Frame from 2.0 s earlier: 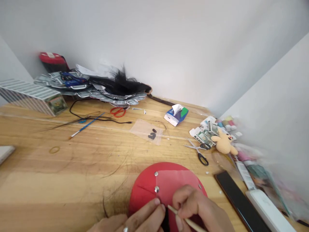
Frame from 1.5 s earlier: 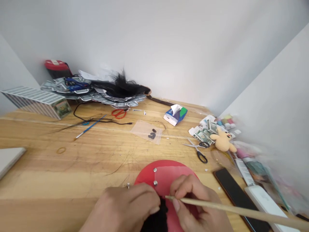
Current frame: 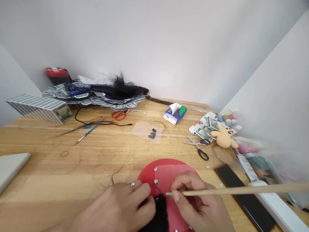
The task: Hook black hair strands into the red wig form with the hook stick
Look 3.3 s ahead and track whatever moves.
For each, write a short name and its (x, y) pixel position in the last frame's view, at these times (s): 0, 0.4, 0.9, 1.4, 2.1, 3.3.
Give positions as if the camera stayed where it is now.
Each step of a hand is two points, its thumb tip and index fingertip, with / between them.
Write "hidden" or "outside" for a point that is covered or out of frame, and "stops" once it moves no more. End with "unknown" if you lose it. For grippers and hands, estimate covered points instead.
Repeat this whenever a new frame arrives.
wooden hook stick: (237, 190) (232, 192) (227, 203) (228, 206) (235, 209) (235, 192)
left hand: (141, 208)/(149, 214) (152, 213)/(148, 228) unknown
right hand: (177, 188)/(173, 195) (176, 189)/(173, 194) (178, 192)/(182, 206) (179, 189)/(178, 199) (175, 188)/(173, 204) (173, 190)/(170, 198)

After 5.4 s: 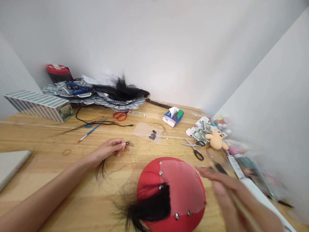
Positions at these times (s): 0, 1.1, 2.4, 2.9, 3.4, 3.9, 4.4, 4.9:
wooden hook stick: (237, 200) (223, 199) (202, 198) (231, 191) (239, 182) (234, 178) (227, 175) (224, 173)
left hand: (130, 143)/(127, 150) (152, 206)/(157, 210) (151, 210)/(160, 208) (157, 198)/(158, 213) (162, 181)/(157, 196) (161, 187)/(160, 195) (135, 201)/(152, 204) (157, 198)/(160, 212)
right hand: (203, 184)/(196, 176) (187, 182)/(180, 177) (180, 185)/(178, 188) (180, 178)/(178, 181) (181, 176)/(179, 182) (181, 175)/(179, 181) (180, 175)/(177, 179) (179, 173)/(177, 179)

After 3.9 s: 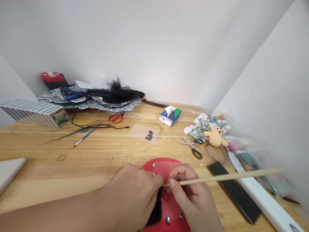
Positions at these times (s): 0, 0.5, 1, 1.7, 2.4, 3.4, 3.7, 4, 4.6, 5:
wooden hook stick: (225, 177) (218, 175) (216, 173) (218, 190) (227, 192) (231, 187) (231, 187) (225, 182) (212, 172) (207, 166)
small looped bunch of black hair strands: hidden hidden hidden hidden (147, 178) (153, 178) (151, 175) (150, 171) (150, 170) (151, 174)
left hand: (152, 190)/(152, 198) (126, 206)/(145, 208) (145, 202)/(150, 216) (147, 193)/(156, 203) (146, 175)/(152, 185) (153, 176)/(157, 187) (151, 173)/(155, 184) (150, 168)/(153, 182) (152, 168)/(153, 182) (151, 172)/(153, 186)
right hand: (172, 177)/(169, 183) (171, 176)/(168, 181) (171, 175)/(169, 181) (171, 181)/(168, 189) (170, 181)/(165, 188) (169, 181)/(164, 186) (169, 180)/(165, 187) (168, 178)/(165, 186) (169, 176)/(167, 189) (169, 175)/(170, 193)

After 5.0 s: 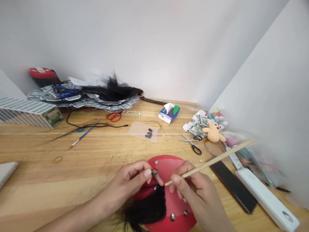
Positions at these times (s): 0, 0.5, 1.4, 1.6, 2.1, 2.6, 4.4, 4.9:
wooden hook stick: (211, 162) (215, 161) (237, 178) (239, 177) (241, 185) (245, 202) (222, 198) (193, 198)
small looped bunch of black hair strands: (154, 172) (154, 173) (147, 169) (140, 162) (124, 140) (159, 191) hidden hidden
left hand: (154, 171)/(156, 184) (155, 171)/(159, 184) (148, 166)/(141, 179) (143, 159)/(139, 170) (125, 142)/(127, 146) (156, 185)/(151, 203) (149, 203)/(148, 209) (148, 209)/(150, 206)
right hand: (173, 173)/(174, 190) (173, 173)/(175, 190) (175, 174)/(172, 187) (174, 174)/(171, 188) (175, 170)/(171, 182) (174, 176)/(171, 183) (197, 183)/(186, 175) (177, 181)/(176, 189)

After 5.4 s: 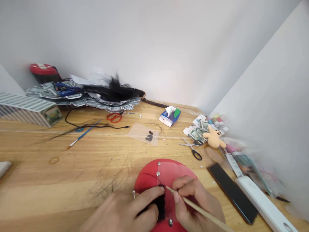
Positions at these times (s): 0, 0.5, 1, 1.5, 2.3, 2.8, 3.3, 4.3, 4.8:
wooden hook stick: (200, 210) (210, 211) (242, 207) (248, 202) (237, 189) (231, 182) (230, 183) (235, 189) (235, 193)
left hand: (145, 205)/(149, 216) (151, 206)/(151, 218) (153, 193)/(159, 205) (158, 184)/(154, 199) (139, 205)/(151, 207) (150, 208)/(161, 222) (154, 194)/(161, 206) (151, 177)/(154, 189) (155, 178)/(159, 191)
right hand: (179, 191)/(179, 200) (178, 188)/(179, 197) (177, 183)/(177, 189) (179, 181)/(178, 189) (179, 181)/(178, 185) (178, 177)/(178, 182) (179, 181)/(182, 192) (180, 181)/(177, 192) (176, 183)/(174, 193)

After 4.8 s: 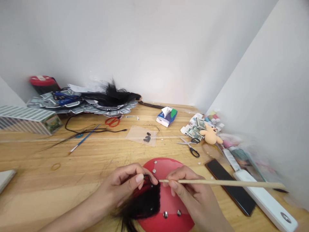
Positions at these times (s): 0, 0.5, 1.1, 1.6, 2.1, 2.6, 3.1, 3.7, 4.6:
wooden hook stick: (222, 183) (209, 170) (205, 164) (219, 170) (205, 163) (217, 175) (214, 171) (220, 178) (216, 177)
small looped bunch of black hair strands: (146, 178) (147, 180) (148, 183) (145, 179) (144, 179) (144, 191) (141, 180) (143, 181) hidden
left hand: (148, 174)/(153, 186) (147, 175)/(152, 189) (148, 180)/(153, 192) (146, 174)/(151, 185) (145, 175)/(149, 189) (146, 186)/(149, 203) (141, 173)/(142, 189) (142, 176)/(148, 187) (143, 188)/(147, 204)
right hand: (170, 178)/(169, 188) (170, 174)/(171, 187) (169, 171)/(174, 189) (174, 172)/(173, 187) (169, 169)/(173, 185) (174, 175)/(172, 189) (172, 173)/(171, 189) (173, 176)/(170, 185) (173, 178)/(171, 190)

